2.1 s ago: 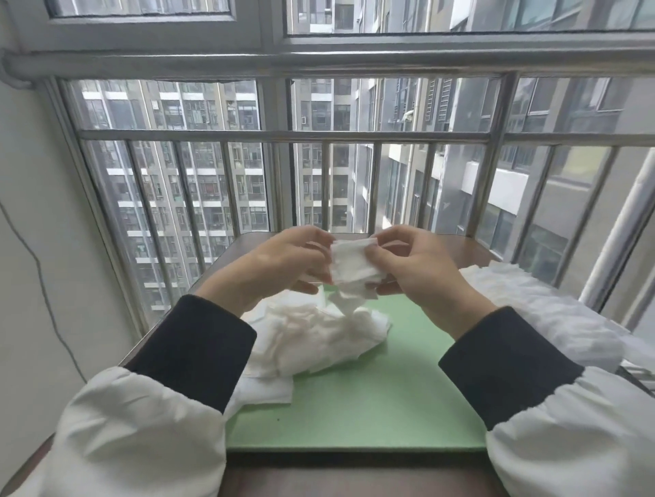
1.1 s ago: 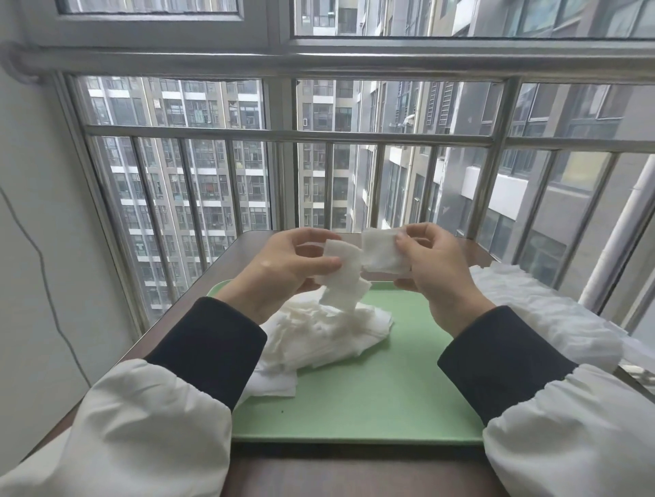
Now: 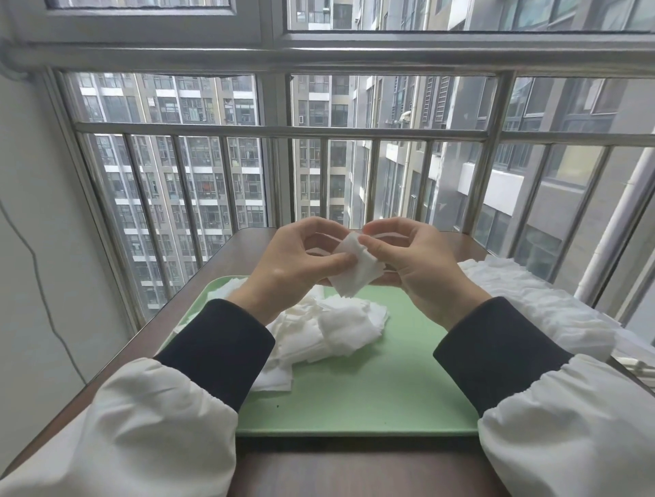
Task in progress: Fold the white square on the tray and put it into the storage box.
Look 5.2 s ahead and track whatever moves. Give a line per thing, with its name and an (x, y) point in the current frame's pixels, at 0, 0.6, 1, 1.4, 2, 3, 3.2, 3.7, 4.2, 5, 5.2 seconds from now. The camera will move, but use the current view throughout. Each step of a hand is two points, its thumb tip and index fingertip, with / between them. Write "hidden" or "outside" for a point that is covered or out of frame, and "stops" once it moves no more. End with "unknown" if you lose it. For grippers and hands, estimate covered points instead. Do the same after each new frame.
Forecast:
stack of white cotton squares: (354, 264) (324, 249) (337, 259) (349, 257) (328, 252) (342, 257) (344, 254) (347, 264) (335, 257) (351, 274) (356, 261)
left hand: (355, 258)/(348, 236) (320, 242)/(320, 230) (328, 249)/(329, 243) (340, 248)/(352, 248) (321, 252)/(327, 244) (329, 244)/(320, 236) (342, 243)/(341, 237) (347, 246)/(344, 246) (325, 241)/(326, 242) (346, 240)/(358, 259) (373, 270)/(364, 258)
right hand: (362, 239)/(363, 232) (352, 327)/(330, 307) (344, 274)/(339, 266) (348, 264)/(354, 265) (349, 296)/(349, 296) (351, 262)/(345, 255) (353, 261)/(346, 255) (341, 271)/(348, 263) (349, 257)/(341, 250) (347, 265)/(364, 245) (350, 252)/(361, 226)

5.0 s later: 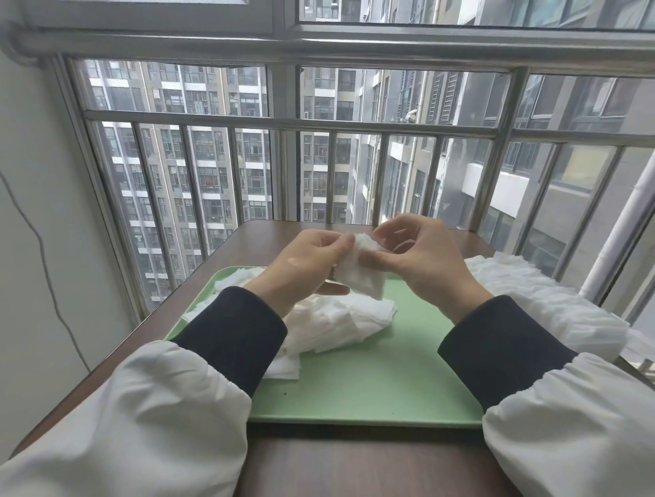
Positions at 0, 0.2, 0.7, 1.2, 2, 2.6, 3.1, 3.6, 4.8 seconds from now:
stack of white cotton squares: (360, 265) (365, 253) (453, 240) (539, 262) (525, 293) (518, 302) hidden hidden hidden
left hand: (356, 232)/(368, 251) (383, 262)/(373, 250) (437, 251)/(423, 228) (523, 317)/(483, 258) (502, 302)/(482, 272) (511, 278)/(483, 271) (419, 272)/(402, 280) (290, 271)/(295, 265) (336, 247)/(329, 244)
right hand: (357, 257)/(374, 237) (360, 244)/(372, 218) (457, 234)/(457, 229) (549, 268)/(542, 252) (530, 296)/(517, 284) (522, 315)/(512, 300) (446, 267)/(446, 271) (357, 281)/(352, 281) (362, 299)/(344, 292)

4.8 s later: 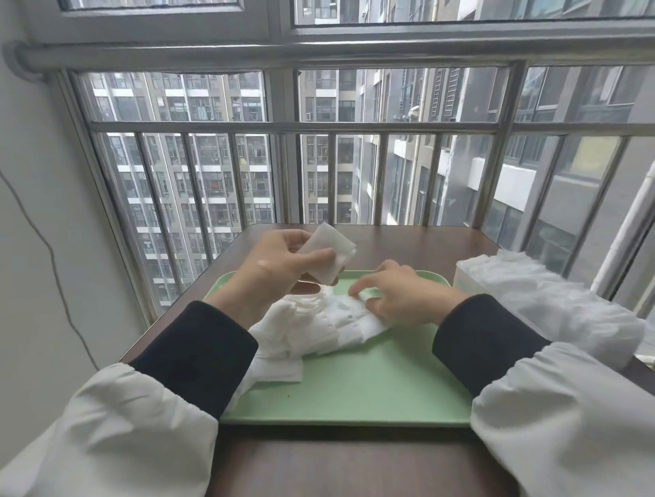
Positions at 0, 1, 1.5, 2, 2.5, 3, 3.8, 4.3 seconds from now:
stack of white cotton squares: (327, 253) (344, 262) (336, 257) (329, 259) (326, 257) (340, 267) (324, 263) (347, 272)
left hand: (336, 249)/(329, 247) (343, 254)/(343, 253) (337, 254)/(336, 249) (329, 258)/(328, 250) (330, 255)/(326, 238) (344, 257)/(346, 251) (327, 258)/(321, 241) (351, 259)/(356, 257)
right hand: (365, 300)/(346, 293) (359, 280)/(353, 245) (360, 270)/(355, 262) (374, 328)/(371, 301) (374, 264)/(371, 243) (357, 255)/(354, 240) (370, 264)/(370, 260) (349, 259)/(358, 267)

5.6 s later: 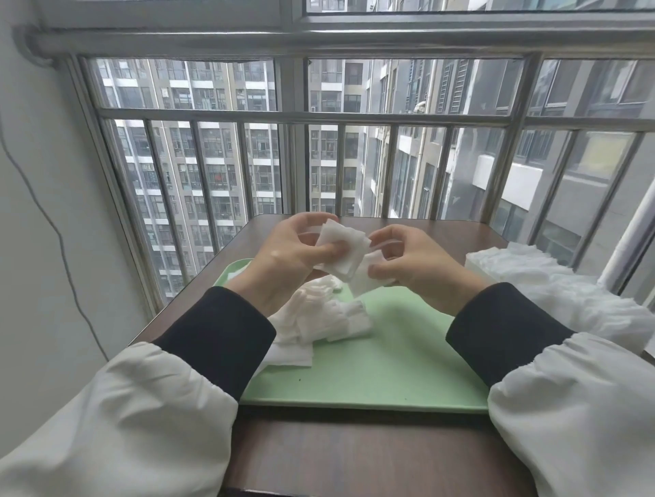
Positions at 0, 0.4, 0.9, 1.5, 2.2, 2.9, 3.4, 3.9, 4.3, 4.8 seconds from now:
stack of white cotton squares: (342, 250) (355, 261) (349, 256) (335, 245) (353, 252) (357, 263) (317, 230) (316, 233) (328, 244) (334, 236)
left hand: (345, 248)/(338, 224) (363, 253)/(362, 246) (357, 249)/(358, 243) (341, 237)/(335, 226) (350, 246)/(348, 225) (369, 264)/(358, 224) (324, 216)/(313, 214) (324, 220)/(309, 217) (334, 234)/(323, 229) (335, 224)/(338, 229)
right hand: (370, 274)/(367, 249) (366, 256)/(366, 248) (365, 230)/(360, 234) (349, 327)/(356, 302) (374, 263)/(373, 257) (362, 253)/(356, 260) (357, 250)/(351, 251) (340, 274)/(338, 271) (375, 258)/(375, 255) (392, 239)/(381, 232)

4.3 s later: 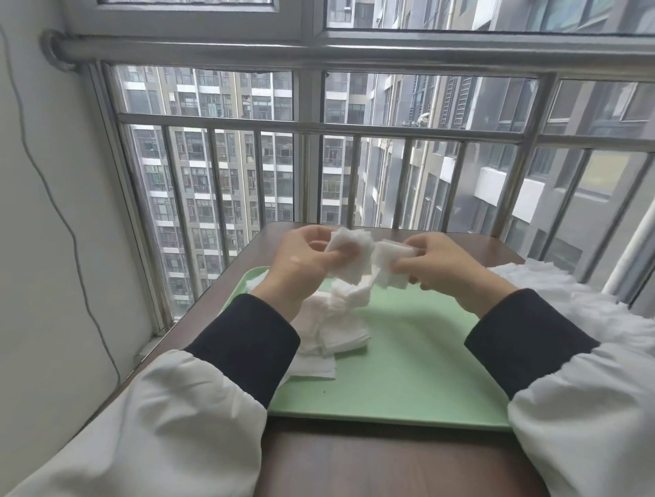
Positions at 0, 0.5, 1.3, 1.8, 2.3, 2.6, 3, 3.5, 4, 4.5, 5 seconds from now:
stack of white cotton squares: (350, 255) (356, 248) (356, 239) (369, 254) (375, 260) (372, 253) (378, 250) (383, 269) (409, 245) (558, 274) (630, 262)
left hand: (357, 246)/(345, 240) (359, 237)/(360, 241) (350, 227)/(350, 227) (362, 252)/(367, 252) (384, 254)/(381, 257) (366, 256)/(371, 246) (359, 253)/(359, 254) (382, 287)/(395, 260) (405, 273)/(424, 247) (573, 289)/(560, 261) (604, 303)/(569, 267)
right hand: (394, 270)/(394, 267) (413, 253)/(402, 245) (422, 248)/(425, 241) (387, 257)/(381, 249) (377, 255)/(392, 263) (391, 252)/(386, 255) (407, 239)/(399, 233) (389, 266)/(392, 246) (409, 235)/(416, 219) (564, 256)/(543, 247) (640, 250)/(618, 242)

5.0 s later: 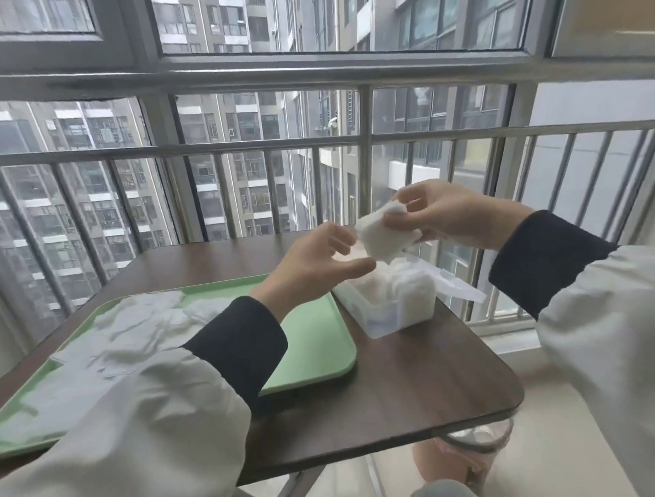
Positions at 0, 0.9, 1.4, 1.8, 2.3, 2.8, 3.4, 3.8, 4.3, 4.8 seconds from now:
stack of white cotton squares: (387, 232) (371, 264) (375, 284) (366, 287) hidden hidden hidden hidden hidden hidden
stack of white cotton squares: (210, 309) (210, 309) (210, 309) (210, 309) (210, 309) (210, 309) (211, 303) (187, 277) (182, 270) (192, 278)
left hand: (375, 266)/(354, 244) (362, 278)/(348, 247) (367, 285)/(349, 245) (364, 275)/(352, 247) (342, 249)/(338, 247) (183, 287)/(183, 291) (179, 255)/(181, 248) (183, 256)/(181, 247) (158, 252)/(154, 253) (171, 271)/(164, 261)
right hand: (383, 222)/(383, 218) (390, 271)/(380, 258) (380, 292)/(359, 288) (366, 295)/(356, 282) (345, 258)/(336, 269) (227, 287)/(217, 294) (221, 310)/(224, 309) (192, 286)/(190, 289) (200, 269)/(196, 273) (209, 274)/(204, 280)

